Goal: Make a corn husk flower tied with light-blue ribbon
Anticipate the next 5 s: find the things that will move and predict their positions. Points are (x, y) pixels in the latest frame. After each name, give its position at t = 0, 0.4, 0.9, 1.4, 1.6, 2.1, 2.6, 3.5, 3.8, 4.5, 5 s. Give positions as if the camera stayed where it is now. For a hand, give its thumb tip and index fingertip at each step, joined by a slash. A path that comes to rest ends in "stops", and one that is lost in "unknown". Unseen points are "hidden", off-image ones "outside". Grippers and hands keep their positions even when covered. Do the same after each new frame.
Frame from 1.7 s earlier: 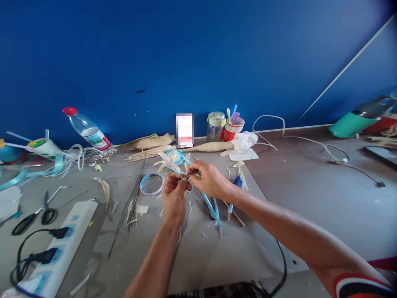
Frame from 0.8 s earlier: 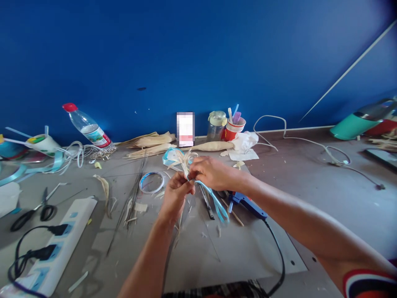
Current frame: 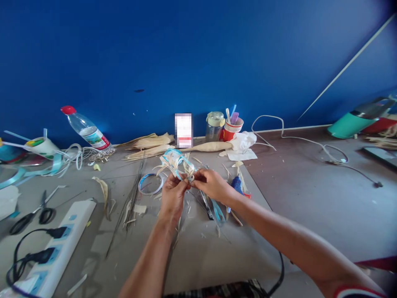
left hand: (190, 179)/(184, 178) (191, 180)/(185, 180) (195, 183)/(190, 181) (196, 179)/(194, 179) (196, 179)/(194, 178) (195, 178)/(193, 180) (193, 179)/(194, 176) (195, 179)/(196, 180) (199, 181)/(197, 179) stops
right hand: (192, 183)/(191, 182) (191, 182)/(193, 184) (190, 179)/(194, 184) (194, 176)/(194, 180) (194, 175)/(195, 180) (194, 176)/(195, 181) (194, 176)/(201, 180) stops

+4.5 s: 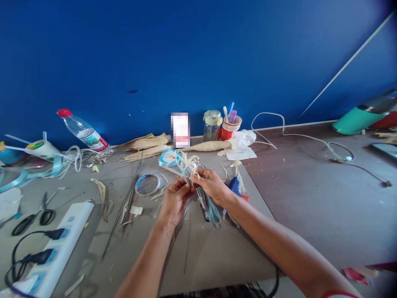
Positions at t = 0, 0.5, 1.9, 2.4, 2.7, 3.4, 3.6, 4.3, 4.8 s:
left hand: (193, 184)/(190, 181) (192, 183)/(190, 181) (191, 182)/(190, 184) (187, 181)/(185, 181) (190, 184)/(187, 181) (190, 184)/(188, 182) (188, 185)/(188, 182) (188, 187)/(188, 186) (185, 181)/(185, 178)

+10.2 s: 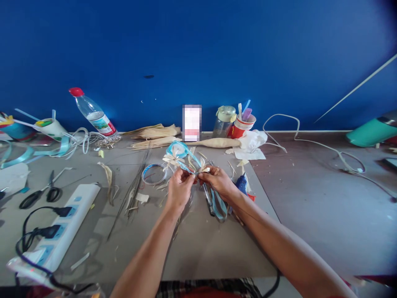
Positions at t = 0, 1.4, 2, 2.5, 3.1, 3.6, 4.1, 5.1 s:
blue hot glue gun: (243, 185) (243, 185) (243, 185) (243, 185) (243, 185) (243, 185) (244, 196) (267, 187)
right hand: (198, 175)/(199, 177) (197, 177)/(199, 177) (198, 176)/(200, 177) (199, 175)/(198, 176) (197, 175)/(199, 179) (198, 178)/(203, 184) (240, 198)/(234, 187) (268, 201)/(265, 192)

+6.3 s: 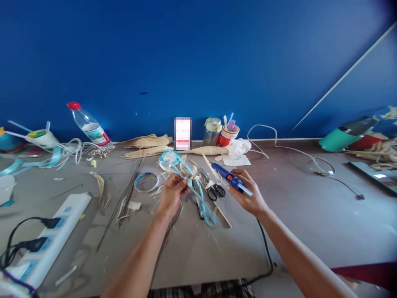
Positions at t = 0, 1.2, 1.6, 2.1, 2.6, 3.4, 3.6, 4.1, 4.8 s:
blue hot glue gun: (229, 177) (221, 191) (217, 193) (216, 191) (215, 191) (215, 192) (218, 189) (233, 178) (230, 179)
right hand: (230, 187)/(229, 182) (218, 202)/(217, 197) (215, 202)/(212, 197) (214, 201)/(211, 195) (213, 200)/(211, 195) (213, 200)/(215, 200) (214, 199)/(213, 196) (227, 188)/(227, 184) (229, 187)/(229, 182)

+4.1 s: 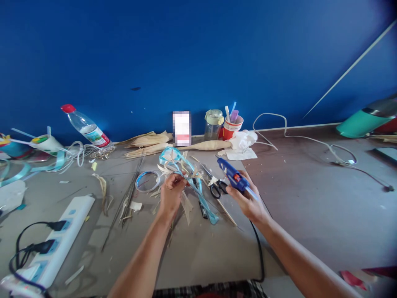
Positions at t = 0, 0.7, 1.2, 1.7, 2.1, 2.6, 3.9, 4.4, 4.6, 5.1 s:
blue hot glue gun: (234, 176) (232, 175) (227, 184) (210, 193) (208, 193) (207, 191) (231, 177) (229, 180) stops
left hand: (187, 181)/(186, 180) (184, 178)/(183, 172) (182, 178)/(183, 173) (183, 180)/(183, 176) (184, 179)/(183, 179) (184, 180)/(183, 180) (180, 178)/(179, 177) (183, 180)/(181, 177) (183, 180)/(181, 178) (182, 182)/(183, 181)
right hand: (228, 186)/(229, 182) (232, 184)/(232, 178) (225, 196)/(227, 195) (212, 205)/(212, 203) (211, 204)/(210, 200) (211, 202)/(210, 198) (236, 186)/(236, 176) (200, 189)/(195, 183) (189, 185)/(186, 182) (184, 182)/(187, 184)

